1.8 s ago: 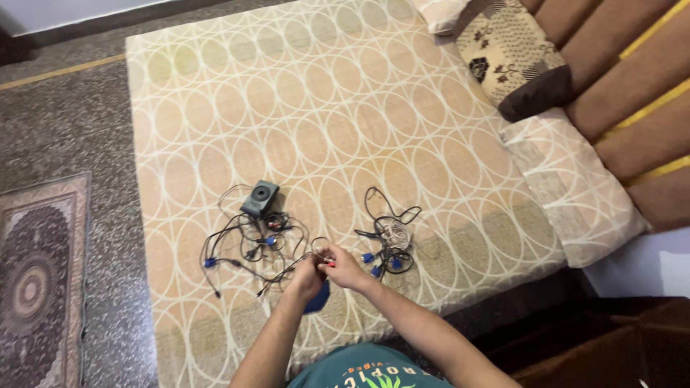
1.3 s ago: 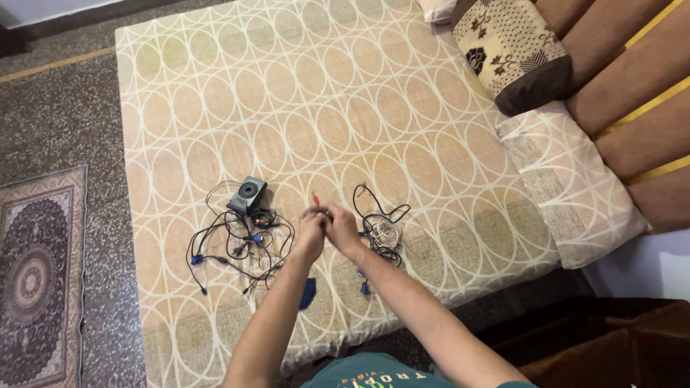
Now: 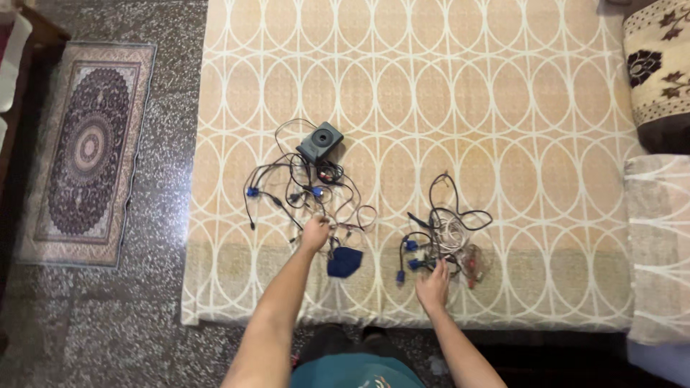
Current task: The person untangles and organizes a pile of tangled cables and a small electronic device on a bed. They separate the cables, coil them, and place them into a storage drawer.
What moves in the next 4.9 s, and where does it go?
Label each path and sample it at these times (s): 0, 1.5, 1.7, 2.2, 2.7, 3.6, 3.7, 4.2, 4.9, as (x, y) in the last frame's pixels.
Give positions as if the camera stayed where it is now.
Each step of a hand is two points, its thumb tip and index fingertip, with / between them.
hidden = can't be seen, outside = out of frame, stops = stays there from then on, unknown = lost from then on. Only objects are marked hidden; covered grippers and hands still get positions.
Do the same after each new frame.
black RCA cable with red and white plugs: (329, 172) (341, 201) (335, 210) (329, 221) (335, 236) (281, 216) (285, 183) (280, 179) (310, 248)
left hand: (329, 219)/(330, 215) (328, 201)/(334, 196) (316, 216)/(322, 204) (304, 221)/(302, 235) (323, 257)/(324, 253) (235, 244)/(247, 224) (225, 199)/(236, 204) (278, 178)/(284, 177) (303, 254)/(300, 260)
right hand: (418, 269)/(440, 252) (346, 212)/(352, 196) (343, 216)/(340, 210) (360, 256)/(354, 247) (345, 253)/(341, 238) (316, 178)/(311, 170) (317, 177)/(314, 167) (257, 240)/(252, 232) (278, 274)/(285, 229)

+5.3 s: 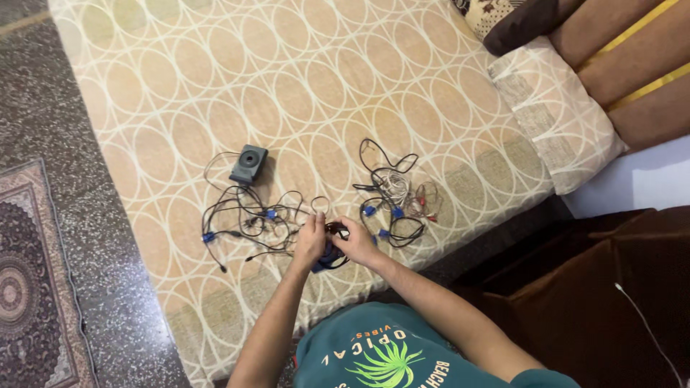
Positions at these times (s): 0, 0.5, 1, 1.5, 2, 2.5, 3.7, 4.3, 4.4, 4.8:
black RCA cable with red and white plugs: (334, 237) (405, 213) (427, 208) (418, 207) stops
thin red and black wire: (304, 207) (304, 207) (304, 207) (304, 207) (325, 207) (323, 177) (209, 197) (210, 246) (208, 256) (209, 242)
left hand: (321, 212)/(321, 221) (355, 223)/(354, 230) (323, 276)/(304, 278) (341, 241)/(333, 230) (334, 206)/(331, 207) (323, 179)/(326, 162) (180, 221)/(166, 199) (161, 277)/(204, 264) (142, 270)/(210, 258) (187, 231)/(215, 233)
right hand: (329, 237)/(330, 225) (391, 196)/(388, 194) (417, 185)/(421, 182) (392, 213)/(418, 189) (398, 243)/(422, 223) (315, 216)/(305, 193) (210, 236)/(201, 217) (246, 205)/(234, 204) (227, 242)/(210, 247) (229, 218)/(215, 168)

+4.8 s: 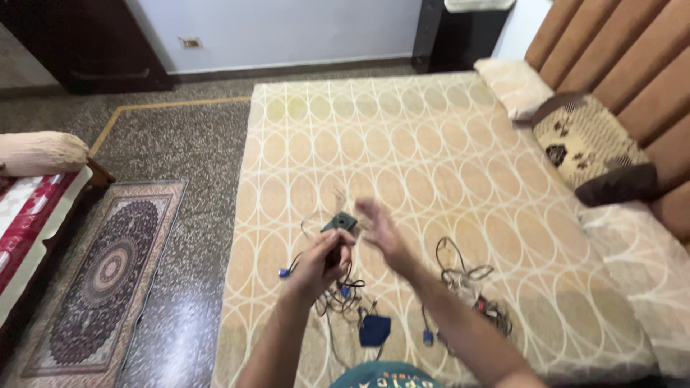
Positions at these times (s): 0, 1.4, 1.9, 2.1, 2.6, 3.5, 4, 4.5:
thin red and black wire: (337, 250) (371, 294) (367, 274) (366, 266) (356, 279) (372, 282) (361, 277) (354, 275)
left hand: (333, 232)/(350, 241) (376, 281)/(373, 298) (370, 266)/(365, 281) (359, 253)/(369, 272) (347, 254)/(360, 279) (376, 279)/(383, 293) (370, 284)/(365, 283) (344, 249)/(363, 266)
right hand: (363, 235)/(362, 199) (368, 297)/(369, 296) (376, 271)/(373, 270) (378, 263)/(375, 257) (364, 285)/(369, 290) (366, 293)/(372, 298) (375, 283)/(377, 282) (361, 294)/(364, 300)

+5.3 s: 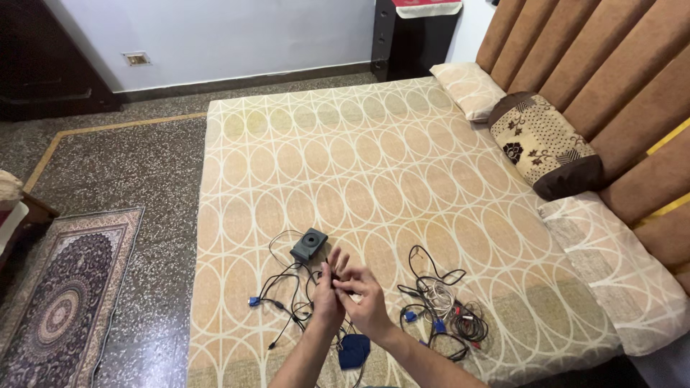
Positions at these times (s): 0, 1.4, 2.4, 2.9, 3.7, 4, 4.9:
thin red and black wire: (334, 280) (369, 298) (372, 320) (374, 322) (457, 321) (463, 322) (465, 320)
black VGA cable with blue connectors: (280, 287) (280, 287) (280, 287) (280, 287) (280, 287) (280, 287) (292, 293)
left hand: (319, 264)/(337, 250) (387, 284)/(390, 280) (412, 306)/(410, 309) (414, 306)/(404, 310) (363, 387)/outside (353, 387)/outside (307, 288)/(291, 287)
right hand: (339, 292)/(335, 283) (383, 303)/(380, 293) (397, 311)/(400, 302) (401, 315)/(400, 304) (452, 328)/(455, 319) (451, 318)/(451, 315) (396, 365)/(410, 352)

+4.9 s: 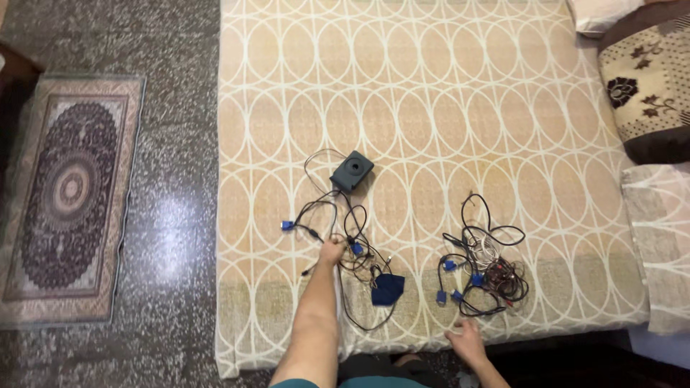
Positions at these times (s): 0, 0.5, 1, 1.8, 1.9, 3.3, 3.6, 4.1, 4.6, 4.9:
black VGA cable with blue connectors: (330, 221) (352, 216) (440, 222) (488, 269) (479, 268) (507, 290) (513, 309) (466, 278) (494, 273) (510, 294)
left hand: (354, 231)/(335, 224) (376, 208)/(378, 199) (429, 224)/(435, 201) (505, 271)/(503, 218) (465, 263)/(462, 224) (480, 314)/(479, 280) (495, 309)/(489, 287) (421, 269)/(430, 262) (363, 270)/(359, 256) (443, 309)/(428, 275)
right hand: (438, 324)/(452, 313) (430, 286)/(439, 268) (400, 268)/(408, 235) (443, 273)/(426, 264) (455, 272)/(434, 263) (532, 237)/(524, 242) (512, 240)/(515, 240) (478, 267)/(465, 266) (585, 200)/(563, 208) (540, 205)/(526, 213)

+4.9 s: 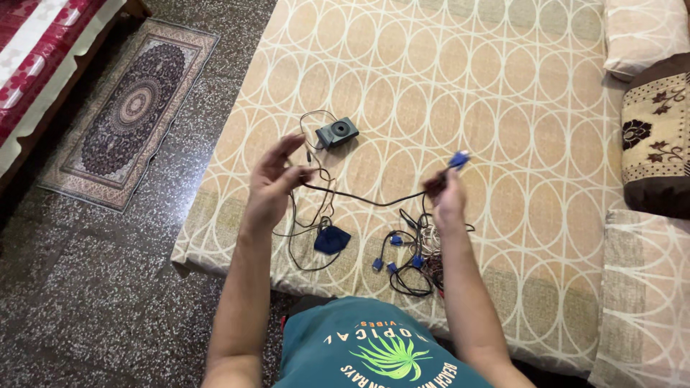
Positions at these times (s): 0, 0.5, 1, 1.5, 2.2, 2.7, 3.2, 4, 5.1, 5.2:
black VGA cable with blue connectors: (372, 202) (336, 185) (318, 179) (325, 178) (309, 188) (308, 191) (277, 191) (316, 173) (313, 163) (308, 166)
left hand: (297, 172)/(292, 139) (344, 173)/(354, 130) (319, 174)/(333, 132) (266, 161)/(266, 159) (302, 157)/(318, 162) (305, 186)/(307, 188) (276, 152)/(289, 155) (327, 183)/(329, 179) (300, 136)/(302, 129) (293, 124)/(297, 125)
right hand: (451, 169)/(438, 172) (348, 199)/(344, 186) (332, 214)/(334, 185) (365, 188)/(369, 187) (304, 205)/(305, 182) (309, 198)/(308, 199) (276, 217)/(273, 213) (329, 182)/(336, 186) (329, 189)/(324, 200) (321, 197)/(315, 206)

